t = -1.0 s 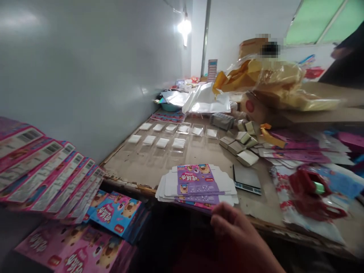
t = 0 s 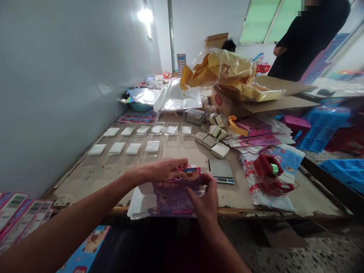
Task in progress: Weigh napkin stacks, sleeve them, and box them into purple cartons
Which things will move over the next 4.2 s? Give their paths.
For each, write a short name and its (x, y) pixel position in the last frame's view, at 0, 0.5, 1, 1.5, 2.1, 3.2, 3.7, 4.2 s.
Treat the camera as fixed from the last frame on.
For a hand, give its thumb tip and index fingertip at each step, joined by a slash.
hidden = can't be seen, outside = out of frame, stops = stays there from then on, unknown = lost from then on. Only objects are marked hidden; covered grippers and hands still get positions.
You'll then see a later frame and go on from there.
purple napkin carton: (175, 190) (177, 189) (192, 223) outside (194, 264) (213, 225) (222, 222) (239, 253)
left hand: (187, 176)/(183, 175) (192, 183)/(187, 172) (183, 189)/(167, 166) (172, 224)/(179, 219) (191, 221)/(187, 222) (207, 190)/(196, 188) (228, 202)/(219, 200) (259, 201)/(245, 210)
right hand: (187, 186)/(198, 175) (185, 196)/(193, 180) (197, 210)/(207, 175) (204, 220)/(190, 220) (205, 221)/(205, 217) (294, 177)/(293, 184) (291, 186)/(291, 196) (285, 210)/(290, 218)

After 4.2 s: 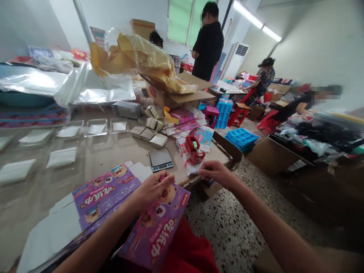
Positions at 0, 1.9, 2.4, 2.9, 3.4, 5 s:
purple napkin carton: (156, 225) outside (17, 225) (77, 185) (79, 204) (77, 204)
white napkin stack in clear plastic tray: (61, 158) (65, 167) (70, 206) hidden hidden hidden
left hand: (177, 174)/(172, 186) outside (21, 246)/(40, 188) unknown
right hand: (197, 172)/(201, 176) (97, 159)/(92, 160) (103, 179)/(92, 180) (97, 170)/(108, 140) (91, 178)/(85, 169) (89, 190)/(71, 184)

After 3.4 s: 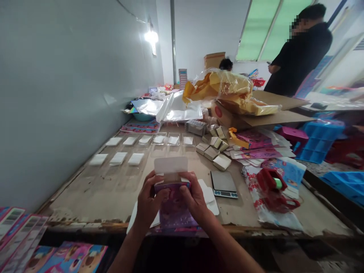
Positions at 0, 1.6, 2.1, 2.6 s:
purple napkin carton: (172, 199) (174, 199) (234, 258) outside
left hand: (165, 186)/(161, 178) (167, 188)/(169, 177) (218, 224)/(218, 228) (241, 251)/(237, 266)
right hand: (184, 182)/(180, 172) (182, 192)/(175, 182) (296, 193)/(293, 200) (302, 206)/(300, 214)

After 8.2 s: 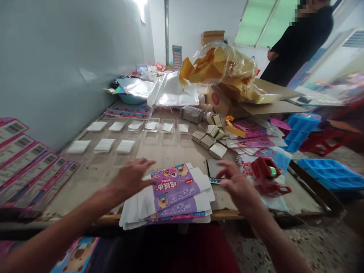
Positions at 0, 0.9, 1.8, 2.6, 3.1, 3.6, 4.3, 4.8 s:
purple napkin carton: (172, 186) (172, 197) (157, 148) (172, 184) (177, 177) (185, 259) outside outside
left hand: (156, 177)/(153, 160) (188, 191)/(188, 190) (152, 160)/(154, 159) (184, 178)/(187, 169) (177, 158)/(164, 152) (167, 238)/(173, 238) (205, 238)/(203, 242) (208, 246)/(209, 247)
right hand: (217, 176)/(218, 164) (188, 193)/(193, 187) (169, 207)/(159, 195) (178, 190)/(181, 184) (200, 172)/(205, 154) unknown

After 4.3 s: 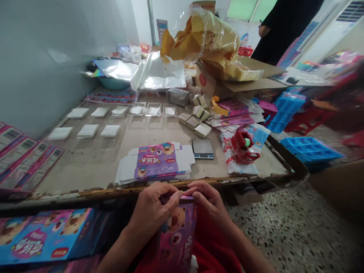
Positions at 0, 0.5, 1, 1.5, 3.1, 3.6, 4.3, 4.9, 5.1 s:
purple napkin carton: (177, 234) (178, 231) (180, 226) (183, 188) (185, 223) (99, 230) (32, 176) (71, 152) (93, 149)
white napkin stack in clear plastic tray: (110, 131) (110, 131) (110, 131) (110, 131) (110, 131) (110, 131) (109, 133) (110, 142) (118, 151)
left hand: (180, 194)/(180, 198) (182, 198)/(183, 201) (182, 211)/(182, 198) (177, 166)/(171, 172) (212, 202)/(207, 186) unknown
right hand: (193, 194)/(189, 190) (192, 199)/(189, 196) (194, 211)/(189, 197) (264, 144)/(262, 150) (208, 191)/(210, 177) (131, 218)/(119, 210) (115, 138)/(120, 134) (134, 133)/(124, 133) (135, 136)/(126, 136)

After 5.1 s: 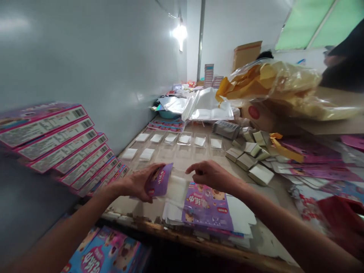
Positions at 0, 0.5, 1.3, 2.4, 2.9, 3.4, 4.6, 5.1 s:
purple napkin carton: (156, 180) (203, 178) (207, 193) (207, 195) hidden hidden outside (146, 188)
right hand: (195, 176)/(186, 174) (212, 175)/(215, 149) (223, 180)/(223, 167) (218, 201)/(219, 176) outside outside outside unknown

